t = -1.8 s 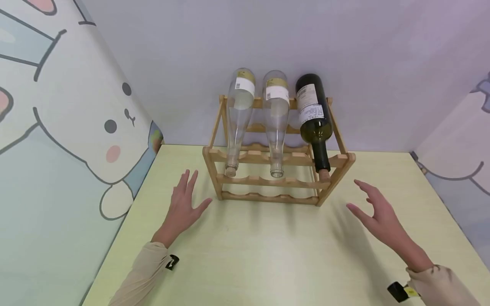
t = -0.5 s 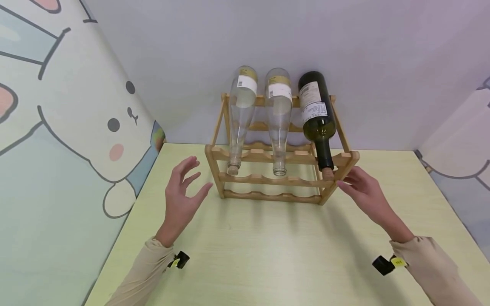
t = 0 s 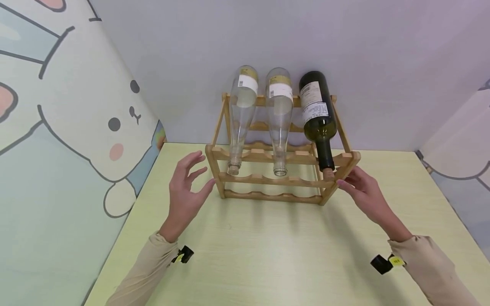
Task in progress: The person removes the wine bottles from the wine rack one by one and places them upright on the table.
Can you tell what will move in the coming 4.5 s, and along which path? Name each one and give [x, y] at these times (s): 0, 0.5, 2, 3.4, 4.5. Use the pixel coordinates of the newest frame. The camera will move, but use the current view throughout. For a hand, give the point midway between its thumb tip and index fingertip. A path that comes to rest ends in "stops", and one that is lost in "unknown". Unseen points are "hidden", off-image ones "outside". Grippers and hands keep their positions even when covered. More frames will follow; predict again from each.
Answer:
left hand: [206, 169] [215, 166] [239, 157] [245, 145] [235, 117]

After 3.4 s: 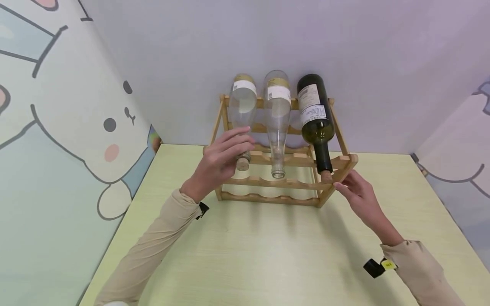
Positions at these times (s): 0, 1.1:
left hand: [243, 147] [234, 119]

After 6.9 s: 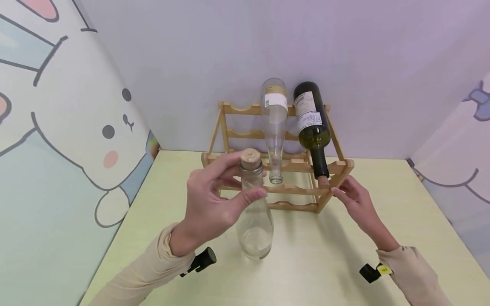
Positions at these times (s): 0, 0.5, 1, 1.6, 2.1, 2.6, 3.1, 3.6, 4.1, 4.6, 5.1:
clear glass bottle with cork: [255, 216] [258, 220] [268, 223] [273, 226] [276, 228] [275, 227] stops
left hand: [263, 174] [265, 185] [279, 194] [287, 197] [291, 206] [286, 205] [278, 208] [259, 193] [238, 182] [220, 173] [208, 166]
right hand: [336, 184] [336, 183] [336, 183] [336, 183] [335, 184] [335, 185] [340, 188] [346, 197] [338, 207] [329, 216] [318, 218]

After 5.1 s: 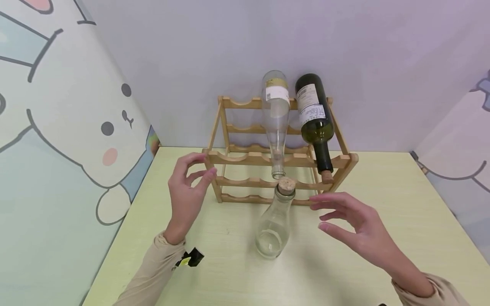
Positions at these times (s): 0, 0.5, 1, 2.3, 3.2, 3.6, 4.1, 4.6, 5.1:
clear glass bottle with cork: [275, 224] [275, 224] [275, 224] [284, 222] [321, 223] [331, 221] [341, 217] [352, 209] [362, 201]
right hand: [323, 215] [310, 215] [296, 210] [284, 219] [329, 219] [341, 219] [352, 213] [366, 204] [376, 194]

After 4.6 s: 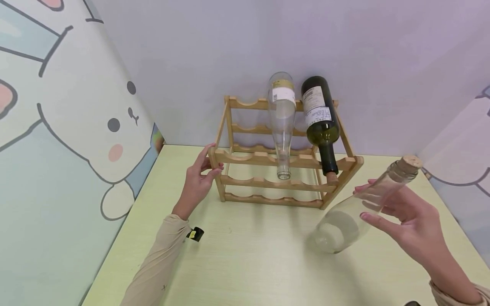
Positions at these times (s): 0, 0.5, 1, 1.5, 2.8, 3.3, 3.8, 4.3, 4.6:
clear glass bottle with cork: [358, 212] [367, 203] [372, 197] [372, 187] [378, 151] [371, 142] [365, 138] stops
right hand: [371, 207] [381, 197] [387, 188] [387, 177] [385, 136] [377, 127] [373, 125] stops

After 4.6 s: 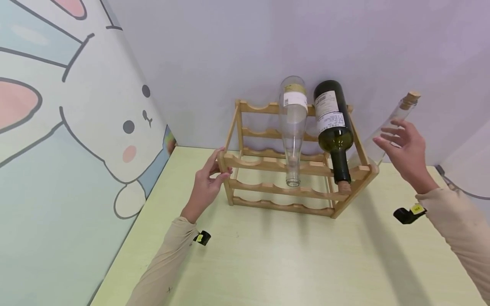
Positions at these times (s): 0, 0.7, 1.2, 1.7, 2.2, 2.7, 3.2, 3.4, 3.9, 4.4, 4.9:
left hand: [226, 162] [226, 161] [223, 161] [223, 159] [229, 157] [242, 156] [261, 158] [267, 159] [281, 160] [291, 160] [300, 167]
right hand: [387, 130] [393, 133] [402, 134] [403, 147] [394, 163] [380, 177] [370, 183] [366, 184] stops

